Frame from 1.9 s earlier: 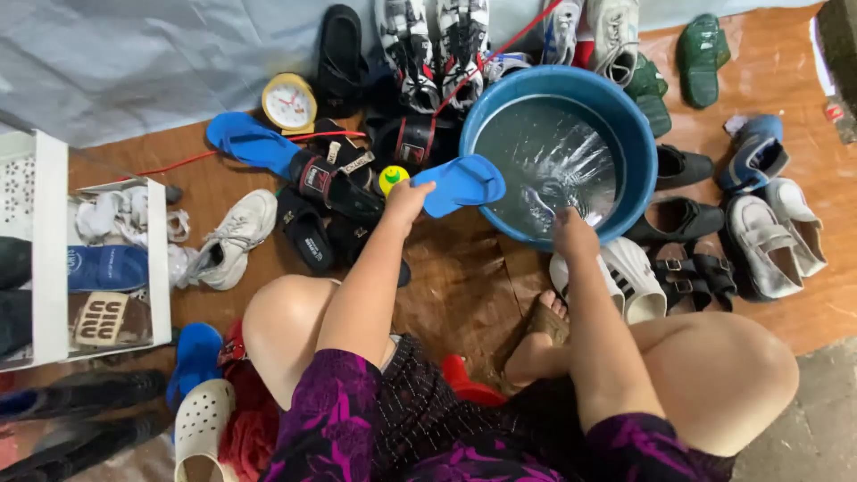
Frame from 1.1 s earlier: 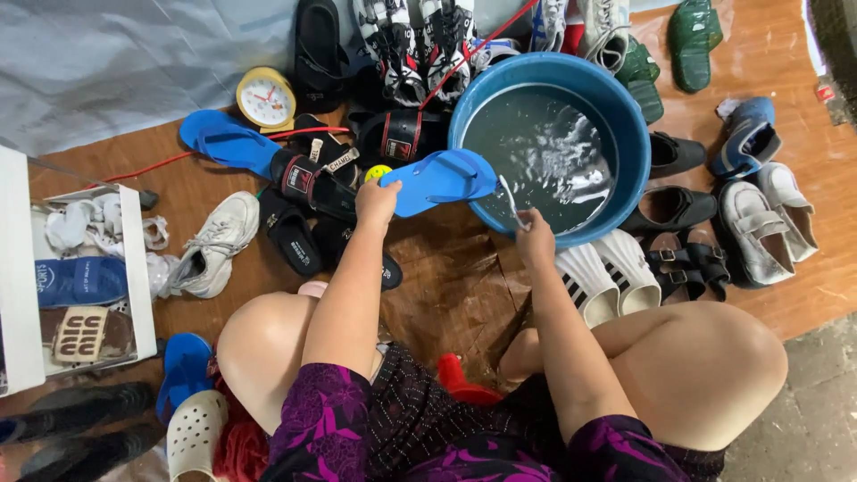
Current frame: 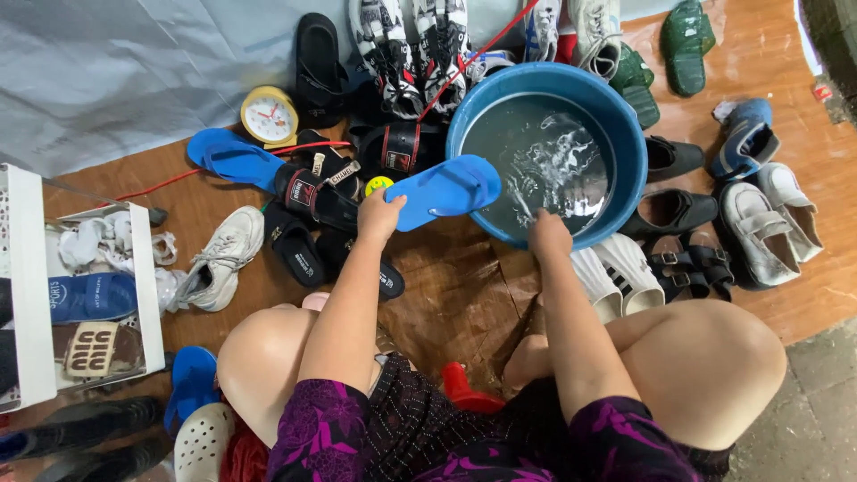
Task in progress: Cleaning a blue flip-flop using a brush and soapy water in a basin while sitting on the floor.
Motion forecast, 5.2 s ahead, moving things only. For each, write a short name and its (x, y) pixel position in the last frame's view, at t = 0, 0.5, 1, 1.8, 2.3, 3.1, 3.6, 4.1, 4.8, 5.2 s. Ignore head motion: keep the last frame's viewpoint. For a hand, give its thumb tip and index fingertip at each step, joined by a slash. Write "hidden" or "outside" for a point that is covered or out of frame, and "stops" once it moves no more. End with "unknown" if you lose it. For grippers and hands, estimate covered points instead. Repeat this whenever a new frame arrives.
blue flip-flop: (442, 191) (445, 191) (451, 187) (460, 182) (457, 181) (463, 182) stops
white toothbrush: (526, 210) (506, 191) (479, 182) (478, 184) (475, 188) (498, 183) (482, 185) stops
left hand: (405, 195)/(385, 192) (413, 198)/(403, 194) (416, 198)/(409, 194) (424, 196)/(419, 188) (420, 197)/(414, 190) (428, 199)/(423, 191) stops
right hand: (539, 223)/(536, 217) (514, 222)/(513, 207) (482, 219)/(484, 199) (494, 219)/(493, 200) (491, 224)/(490, 202) (515, 208)/(516, 200) (502, 211)/(504, 201) stops

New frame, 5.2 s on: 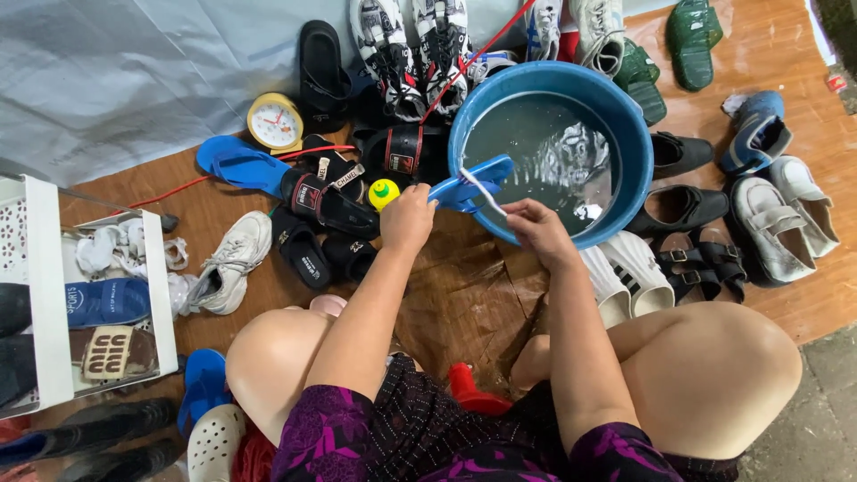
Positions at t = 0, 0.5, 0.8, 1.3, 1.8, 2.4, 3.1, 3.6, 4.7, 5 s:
white toothbrush: (485, 193) (476, 188) (471, 198) (472, 196) (473, 194) (511, 183) (502, 180) (513, 181) (505, 181) (535, 188)
right hand: (506, 220)/(506, 209) (499, 215)/(499, 203) (493, 222)/(493, 211) (547, 227)/(547, 219) (500, 221)/(490, 204) (525, 213)/(521, 198) (517, 210)/(513, 195) (525, 212)/(520, 198) (517, 213)/(513, 198) (546, 216)/(543, 206)

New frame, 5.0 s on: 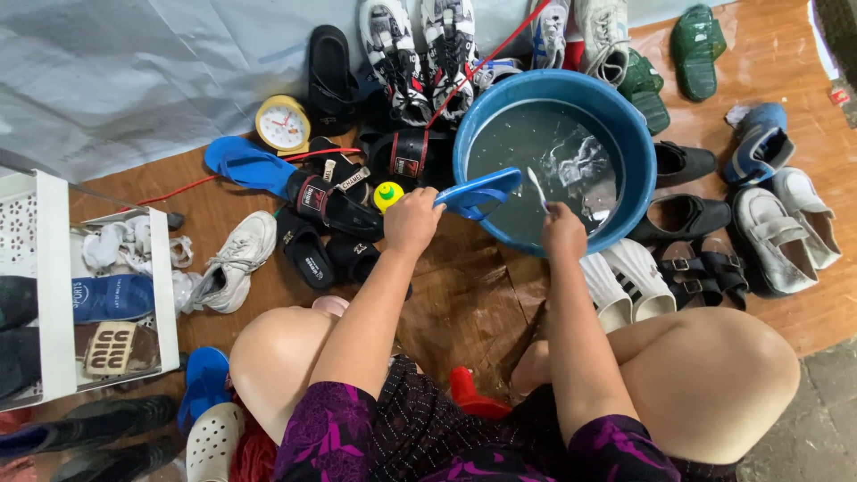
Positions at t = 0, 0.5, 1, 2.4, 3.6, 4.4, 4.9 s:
white toothbrush: (540, 191) (517, 187) (498, 194) (522, 187) (538, 196) (479, 198) (500, 194)
left hand: (440, 206)/(432, 199) (439, 204)/(431, 201) (438, 204)/(429, 199) (412, 218)/(407, 212) (412, 219)/(408, 214) (429, 207)/(422, 201) (432, 207)/(423, 199)
right hand: (550, 219)/(547, 209) (535, 218)/(530, 203) (523, 222)/(513, 207) (539, 218)/(532, 204) (549, 225)/(543, 211) (506, 226)/(497, 209) (524, 220)/(514, 206)

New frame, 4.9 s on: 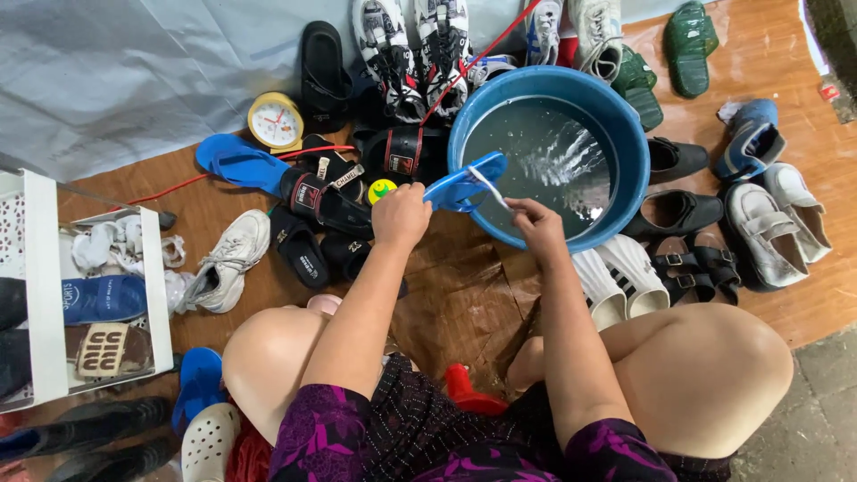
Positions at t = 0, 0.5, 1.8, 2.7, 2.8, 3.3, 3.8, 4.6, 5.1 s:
white toothbrush: (493, 190) (499, 185) (484, 193) (532, 191) (521, 183) (518, 188) (524, 184) (479, 187) (503, 181)
right hand: (517, 217)/(507, 203) (524, 213)/(514, 200) (505, 218)/(497, 204) (545, 214)/(542, 206) (532, 209)/(531, 198) (530, 215)/(525, 203) (530, 214)/(529, 201) (495, 217)/(490, 203) (515, 211)/(510, 199)

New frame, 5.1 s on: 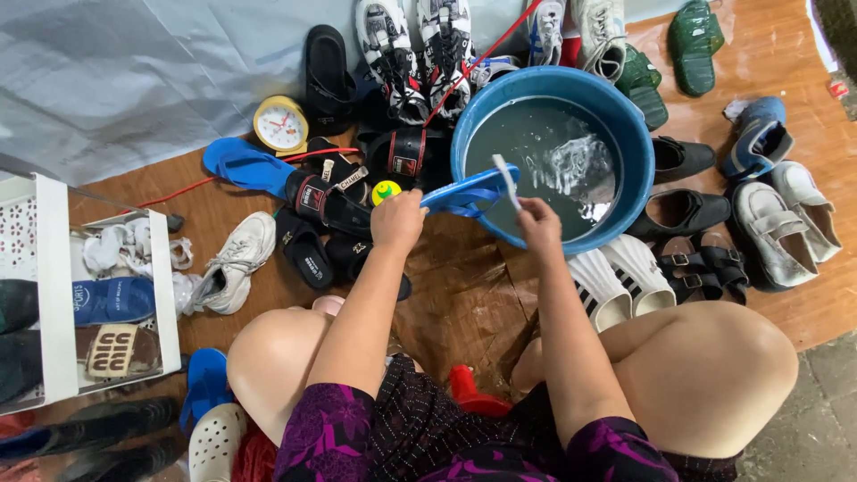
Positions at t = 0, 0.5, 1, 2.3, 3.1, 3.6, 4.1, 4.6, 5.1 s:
blue flip-flop: (466, 191) (463, 197) (458, 196) (453, 203) (454, 204) (457, 204) stops
white toothbrush: (509, 183) (514, 184) hidden (524, 207) (519, 207) (474, 213) (473, 202) (504, 204) (464, 221)
left hand: (423, 210)/(416, 203) (409, 217)/(403, 214) (417, 219)/(408, 214) (409, 211)/(396, 217) (406, 213)/(391, 217) (406, 212)/(392, 215) (409, 214)/(394, 218) stops
right hand: (521, 214)/(515, 202) (527, 213)/(521, 205) (552, 233)/(550, 234) (541, 230)/(538, 221) (539, 228)/(532, 220) (495, 236)/(490, 224) (486, 228)/(484, 214) (520, 229)/(516, 217) (485, 244)/(480, 233)

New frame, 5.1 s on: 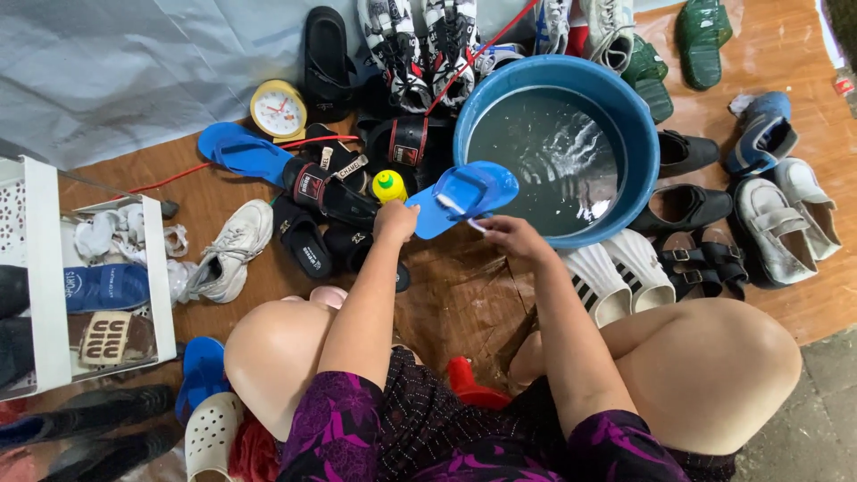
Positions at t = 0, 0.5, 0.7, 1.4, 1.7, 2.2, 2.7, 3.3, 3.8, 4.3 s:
blue flip-flop: (461, 198) (460, 198) (458, 197) (457, 196) (454, 195) (459, 189) (476, 171) stops
white toothbrush: (463, 214) (469, 217) (508, 206) (527, 200) (513, 192) (511, 191) (508, 187) (504, 182) (538, 174) (550, 190)
left hand: (412, 206)/(399, 209) (409, 205)/(396, 209) (407, 202)/(397, 206) (409, 202)/(397, 206) (407, 200)/(395, 199) (441, 210)/(419, 173) (437, 212)/(439, 198) (444, 205)/(443, 195) (440, 208)/(440, 200) (436, 208)/(437, 201)
right hand: (485, 238)/(480, 226) (491, 242)/(486, 230) (524, 228)/(520, 217) (542, 222)/(540, 212) (531, 212)/(528, 204) (529, 214)/(525, 206) (565, 219)/(559, 222) (531, 211)/(523, 197) (548, 204)/(549, 192) (564, 206)/(566, 205)

